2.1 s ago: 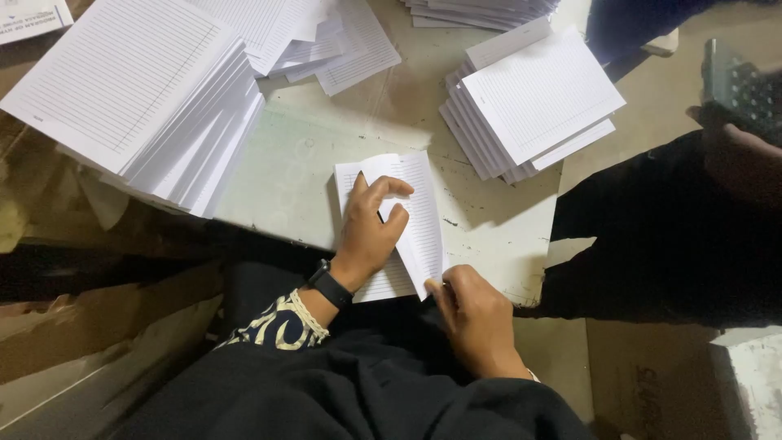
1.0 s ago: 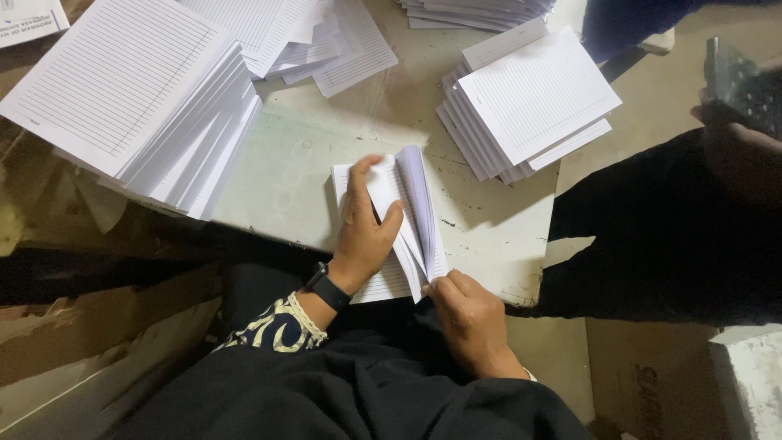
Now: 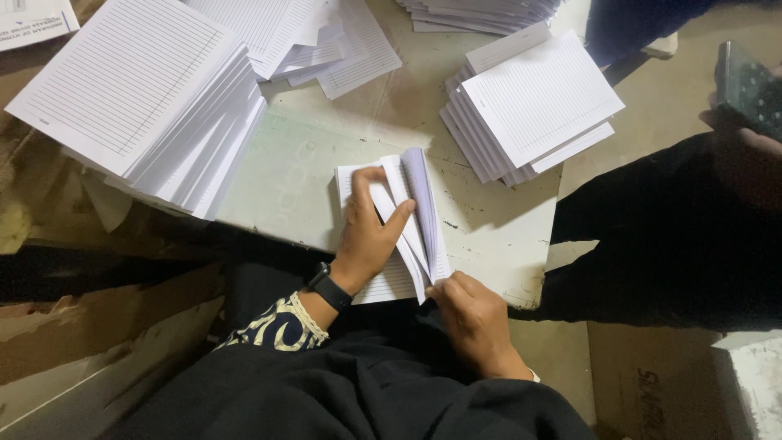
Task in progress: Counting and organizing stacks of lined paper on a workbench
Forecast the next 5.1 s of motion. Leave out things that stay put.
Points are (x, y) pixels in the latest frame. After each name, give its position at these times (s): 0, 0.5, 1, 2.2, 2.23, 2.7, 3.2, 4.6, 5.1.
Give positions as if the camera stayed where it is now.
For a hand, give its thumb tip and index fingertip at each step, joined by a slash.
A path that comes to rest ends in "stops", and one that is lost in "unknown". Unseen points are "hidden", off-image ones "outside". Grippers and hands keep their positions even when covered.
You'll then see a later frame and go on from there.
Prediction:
left hand: (409, 203)/(386, 177) (424, 211)/(397, 204) (420, 208)/(396, 203) (422, 210)/(399, 206) (422, 209)/(399, 206) (400, 207)/(381, 172) (423, 214)/(398, 204) (397, 218)/(398, 197) (412, 212)/(397, 208)

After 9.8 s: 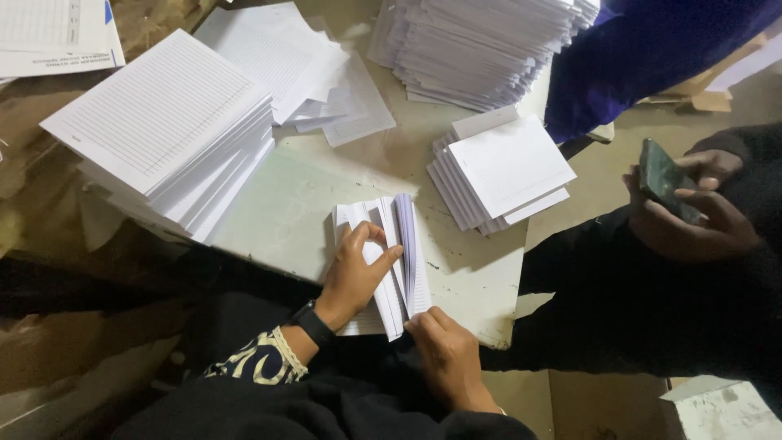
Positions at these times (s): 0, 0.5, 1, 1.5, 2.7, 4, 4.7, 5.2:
left hand: (397, 248)/(384, 243) (397, 249)/(383, 245) (397, 249)/(384, 243) (392, 245)/(387, 243) (327, 229)/(306, 172) (411, 264)/(386, 230) (411, 261)/(389, 250) (407, 261)/(384, 247)

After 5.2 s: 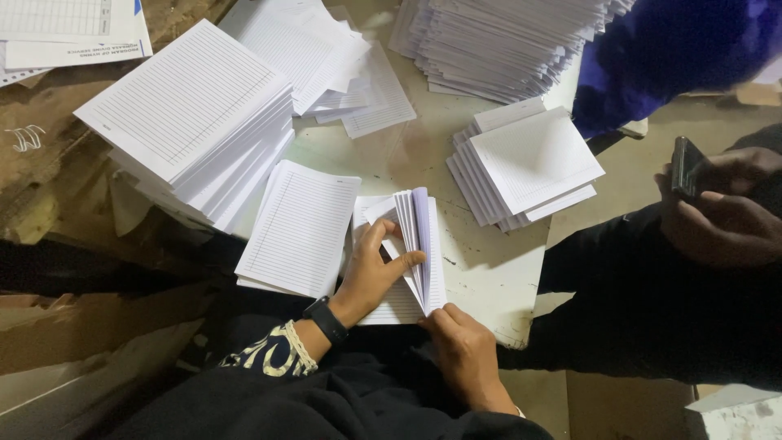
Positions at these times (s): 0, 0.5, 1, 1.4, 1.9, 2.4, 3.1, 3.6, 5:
left hand: (424, 255)/(401, 240) (424, 253)/(407, 239) (422, 253)/(402, 236) (424, 252)/(408, 239) (420, 253)/(404, 236) (424, 254)/(405, 237) (405, 249)/(402, 213) (424, 251)/(403, 234) (422, 247)/(403, 228)

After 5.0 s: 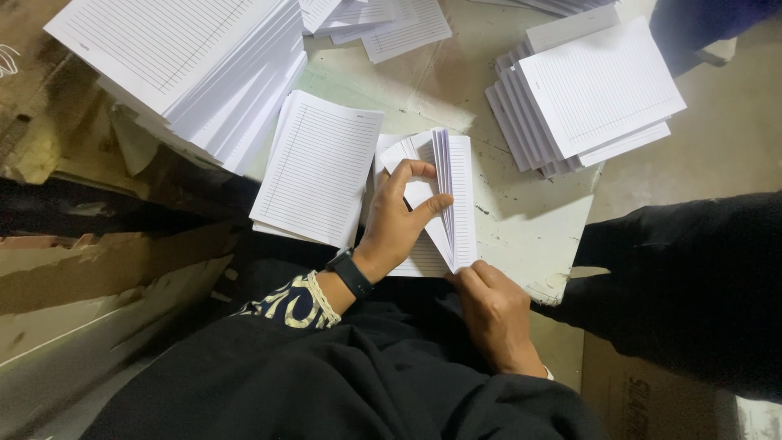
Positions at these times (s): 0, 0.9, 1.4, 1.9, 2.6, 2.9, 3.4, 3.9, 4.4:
left hand: (453, 195)/(432, 172) (425, 194)/(438, 169) (424, 199)/(441, 174) (463, 197)/(437, 174) (466, 199)/(436, 174) (464, 199)/(434, 174) (460, 198)/(433, 175) (446, 198)/(422, 156) (456, 195)/(442, 171)
right hand: (448, 272)/(460, 286) (472, 271)/(478, 269) (449, 271)/(463, 276) (449, 271)/(456, 280) (448, 272)/(458, 280) (448, 272)/(458, 281) (449, 271)/(458, 282) (452, 271)/(460, 281) (451, 270)/(464, 279)

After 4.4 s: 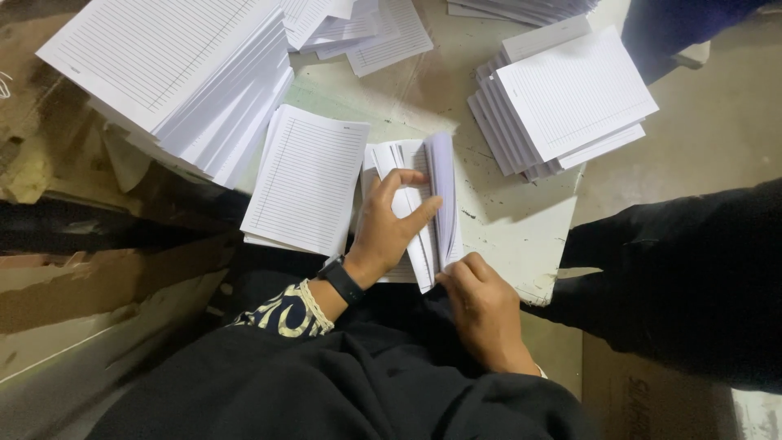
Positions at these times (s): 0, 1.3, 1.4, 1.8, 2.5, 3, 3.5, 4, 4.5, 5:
stack of lined paper: (414, 213) (414, 213) (415, 212) (415, 213) (416, 213) (416, 213) (415, 214) (415, 215) (412, 217) (391, 206)
thin batch of lined sheets: (304, 181) (304, 181) (304, 181) (304, 181) (304, 181) (304, 181) (304, 181) (304, 181) (304, 181) (260, 138)
left hand: (439, 200)/(426, 177) (431, 202)/(425, 183) (447, 208)/(422, 186) (447, 204)/(418, 186) (445, 206)/(418, 187) (433, 202)/(415, 187) (421, 200)/(407, 169) (427, 201)/(429, 186) (412, 261)/(397, 172) (233, 201)/(227, 185)
right hand: (438, 273)/(451, 281) (437, 275)/(451, 283) (437, 274)/(450, 284) (437, 275)/(448, 285) (438, 275)/(449, 285) (439, 277)/(454, 283) (443, 273)/(463, 257) (457, 276)/(465, 277) (443, 258)/(454, 223) (420, 246)/(431, 223)

